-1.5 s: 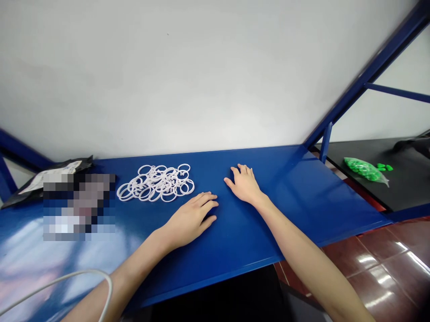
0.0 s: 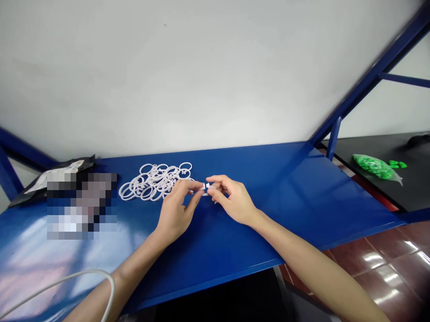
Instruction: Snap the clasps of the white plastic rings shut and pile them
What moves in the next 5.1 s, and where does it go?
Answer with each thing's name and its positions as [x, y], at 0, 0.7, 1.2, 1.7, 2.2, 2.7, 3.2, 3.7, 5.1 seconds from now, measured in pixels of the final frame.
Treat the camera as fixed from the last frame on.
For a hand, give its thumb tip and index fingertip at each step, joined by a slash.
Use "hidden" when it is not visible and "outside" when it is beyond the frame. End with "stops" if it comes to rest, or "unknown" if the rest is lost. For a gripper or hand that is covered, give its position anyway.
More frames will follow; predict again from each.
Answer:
white plastic ring: [206, 190] [206, 193] [207, 196] [247, 167] stops
white plastic ring: hidden hidden hidden [190, 186] [190, 187] [204, 198] [206, 192] [206, 194] [245, 174]
left hand: [200, 189]/[202, 188] [202, 192]/[206, 191] [204, 194]/[209, 192] [180, 181]/[185, 175] [187, 186]/[183, 183] [199, 192]/[203, 190] [200, 190]/[200, 190] [203, 192]/[205, 189] [198, 191]/[199, 194]
right hand: [208, 190]/[204, 182] [209, 192]/[205, 194] [208, 194]/[207, 198] [245, 166]/[248, 165] [215, 188]/[216, 183] [204, 195]/[204, 189] [209, 189]/[207, 188] [208, 191]/[206, 191] [217, 184]/[215, 177]

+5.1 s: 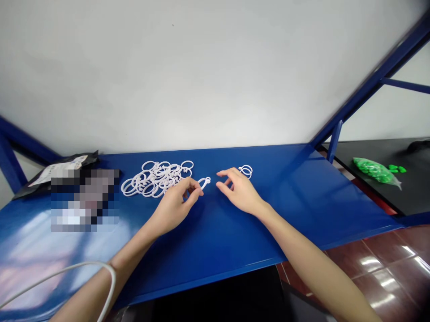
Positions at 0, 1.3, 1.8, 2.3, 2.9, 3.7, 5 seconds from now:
white plastic ring: [203, 183] [207, 196] [208, 199] [240, 172] stops
white plastic ring: hidden hidden hidden hidden [204, 189] [208, 191] [237, 172]
left hand: [200, 189]/[200, 193] [205, 194]/[205, 194] [206, 198]/[207, 198] [174, 184]/[172, 183] [205, 198]/[206, 201] [203, 191]/[202, 190] [189, 182]/[190, 179]
right hand: [217, 183]/[216, 176] [209, 195]/[206, 196] [207, 199]/[206, 200] [238, 171]/[242, 169] [207, 188]/[206, 191] [210, 188]/[209, 185] [234, 173]/[236, 172]

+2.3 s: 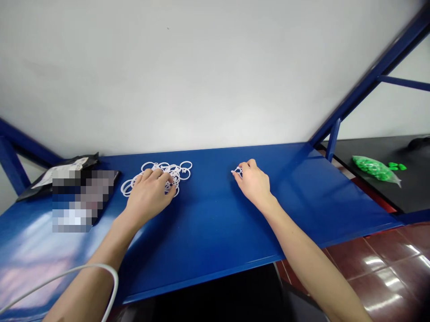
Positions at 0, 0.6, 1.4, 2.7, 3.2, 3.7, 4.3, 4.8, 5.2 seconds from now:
white plastic ring: hidden [201, 189] [205, 191] [235, 172] stops
white plastic ring: hidden hidden hidden hidden [207, 185] [209, 191] [204, 194] [205, 200] [209, 200]
left hand: [173, 184]/[171, 184] [202, 198]/[204, 201] [201, 191]/[200, 190] [187, 182]/[189, 179] [191, 190]/[205, 193] [201, 192]/[201, 192] [201, 191]/[203, 190] [201, 199]/[204, 198] [205, 200]/[208, 199]
right hand: [236, 171]/[240, 169] [205, 188]/[204, 190] [207, 187]/[206, 185] [233, 173]/[234, 172] [212, 182]/[211, 178] [210, 185]/[208, 180] [205, 191]/[204, 191] [207, 199]/[204, 201] [208, 203]/[209, 203]

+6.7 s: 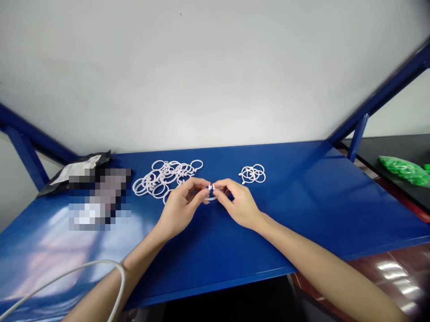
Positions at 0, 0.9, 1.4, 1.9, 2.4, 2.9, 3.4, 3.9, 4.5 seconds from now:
white plastic ring: [211, 192] [210, 201] [245, 168] [254, 165] stops
white plastic ring: hidden hidden hidden [198, 197] [217, 193] [216, 196] [214, 196] [216, 202] hidden
left hand: [209, 189]/[209, 187] [215, 199]/[213, 202] [173, 190]/[182, 188] [195, 192]/[197, 189] [209, 196]/[211, 195] [212, 196]/[213, 194] [212, 194]/[214, 192] [213, 199]/[213, 202] [190, 180]/[190, 181]
right hand: [215, 191]/[212, 189] [217, 199]/[214, 203] [241, 170]/[243, 170] [215, 195]/[215, 188] [215, 195]/[215, 194] [217, 197]/[215, 189] [216, 193]/[213, 193] [216, 197]/[214, 202] [236, 174]/[237, 170]

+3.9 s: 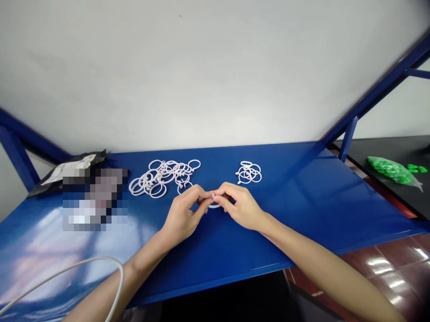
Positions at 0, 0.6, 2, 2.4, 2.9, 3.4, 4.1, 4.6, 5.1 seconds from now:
white plastic ring: hidden hidden [198, 195] [209, 195] [213, 199] [228, 176] hidden hidden hidden
white plastic ring: hidden hidden hidden hidden hidden hidden [210, 189] [211, 199] [213, 202]
left hand: [211, 198]/[211, 201] [188, 180]/[187, 181] [197, 188]/[196, 188] [206, 194]/[205, 191] [211, 200]/[211, 199] [197, 179]/[199, 172] [208, 189]/[205, 193] [211, 197]/[208, 196] [214, 201]/[213, 204]
right hand: [214, 196]/[212, 201] [233, 174]/[235, 170] [212, 197]/[210, 188] [213, 193]/[210, 193] [214, 199]/[213, 203] [224, 179]/[225, 181] [216, 191]/[211, 185] [213, 196]/[211, 197] [215, 200]/[212, 205]

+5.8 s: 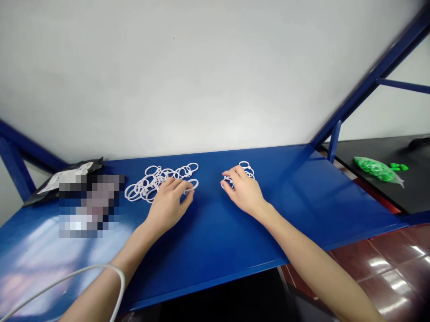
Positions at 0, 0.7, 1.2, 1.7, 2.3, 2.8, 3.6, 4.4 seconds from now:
white plastic ring: [191, 184] [203, 195] [205, 200] [206, 196] hidden hidden hidden hidden
white plastic ring: hidden hidden hidden hidden [192, 178] [208, 190] [205, 203] [205, 199]
left hand: [192, 191]/[193, 191] [201, 192]/[199, 190] [206, 198]/[205, 198] [203, 196]/[207, 195] [187, 185]/[192, 185] [200, 194]/[202, 186] [197, 200]/[205, 204] [199, 197]/[206, 199]
right hand: [223, 181]/[223, 175] [209, 194]/[209, 193] [206, 199]/[207, 202] [208, 199]/[207, 200] [221, 179]/[220, 175] [212, 189]/[210, 185] [208, 201]/[204, 204] [207, 199]/[204, 204]

